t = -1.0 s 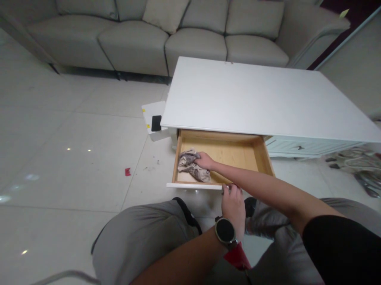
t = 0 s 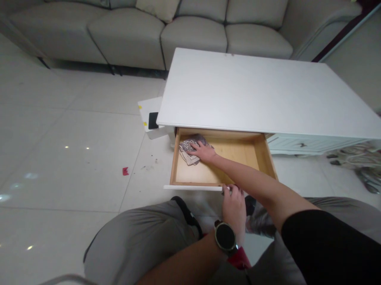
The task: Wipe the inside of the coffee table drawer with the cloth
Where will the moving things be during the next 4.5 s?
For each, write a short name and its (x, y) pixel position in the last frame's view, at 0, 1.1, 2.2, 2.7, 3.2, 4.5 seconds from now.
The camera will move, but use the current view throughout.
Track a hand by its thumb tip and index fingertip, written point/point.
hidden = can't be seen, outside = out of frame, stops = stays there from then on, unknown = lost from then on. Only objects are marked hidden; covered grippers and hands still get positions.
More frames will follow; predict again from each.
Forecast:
patterned gray and beige cloth: (192, 149) (234, 169) (235, 148) (242, 159) stops
left hand: (241, 197)/(238, 188) (241, 197)/(238, 186) (237, 195)/(238, 189) (179, 172)/(181, 156) (174, 169)/(180, 160) (177, 165)/(182, 149)
right hand: (199, 155)/(187, 152) (241, 179)/(230, 170) (239, 156)/(231, 148) (244, 168)/(236, 155) stops

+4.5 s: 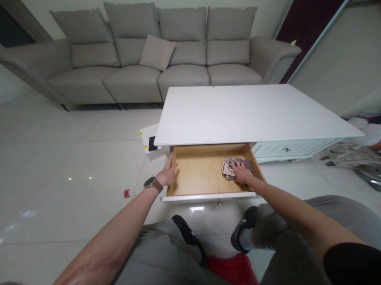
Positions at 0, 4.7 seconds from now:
patterned gray and beige cloth: (234, 168) (259, 182)
right hand: (236, 177)/(230, 165) (254, 177)/(253, 176)

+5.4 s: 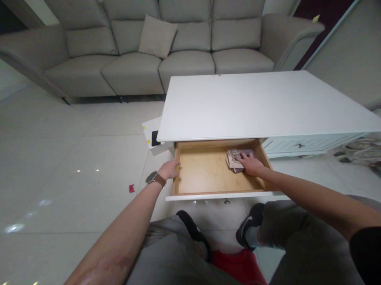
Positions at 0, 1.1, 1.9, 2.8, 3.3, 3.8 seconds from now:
patterned gray and beige cloth: (238, 159) (180, 156) (186, 166) (226, 154) (260, 170) (285, 185)
left hand: (175, 174)/(180, 164) (169, 176)/(173, 175) (172, 163)/(174, 167) (176, 173)/(175, 174) stops
right hand: (246, 167)/(234, 158) (183, 158)/(179, 151) (195, 169)/(187, 164) (227, 157)/(226, 157) (262, 173)/(257, 172) (282, 183)/(278, 182)

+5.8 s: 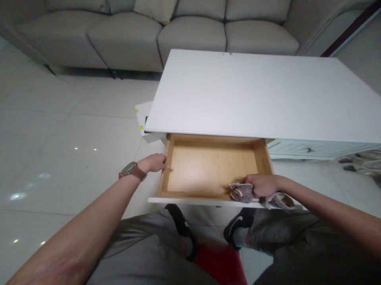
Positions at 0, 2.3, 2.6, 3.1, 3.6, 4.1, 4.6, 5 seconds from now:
patterned gray and beige cloth: (256, 194) (169, 144) (180, 145) (176, 170) (190, 148) (183, 149) (201, 147) (252, 148)
right hand: (259, 196)/(255, 196) (178, 151)/(175, 139) (183, 150)/(184, 143) (175, 176)/(171, 167) (196, 160)/(192, 149) (183, 154)/(178, 153) (193, 152)/(189, 150) (243, 152)/(241, 151)

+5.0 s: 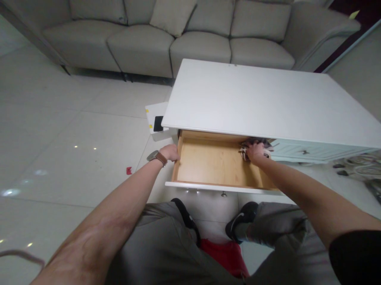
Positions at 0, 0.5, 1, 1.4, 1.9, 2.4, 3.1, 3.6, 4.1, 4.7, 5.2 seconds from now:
patterned gray and beige cloth: (254, 148) (248, 149) (217, 147) (201, 145) (251, 151) (250, 153) (249, 157) stops
right hand: (246, 151)/(243, 151) (248, 151)/(246, 151) (216, 151)/(215, 148) (200, 148)/(196, 146) (249, 154)/(248, 155) (249, 161)/(249, 158) (248, 166)/(247, 162) (247, 165)/(246, 162) unknown

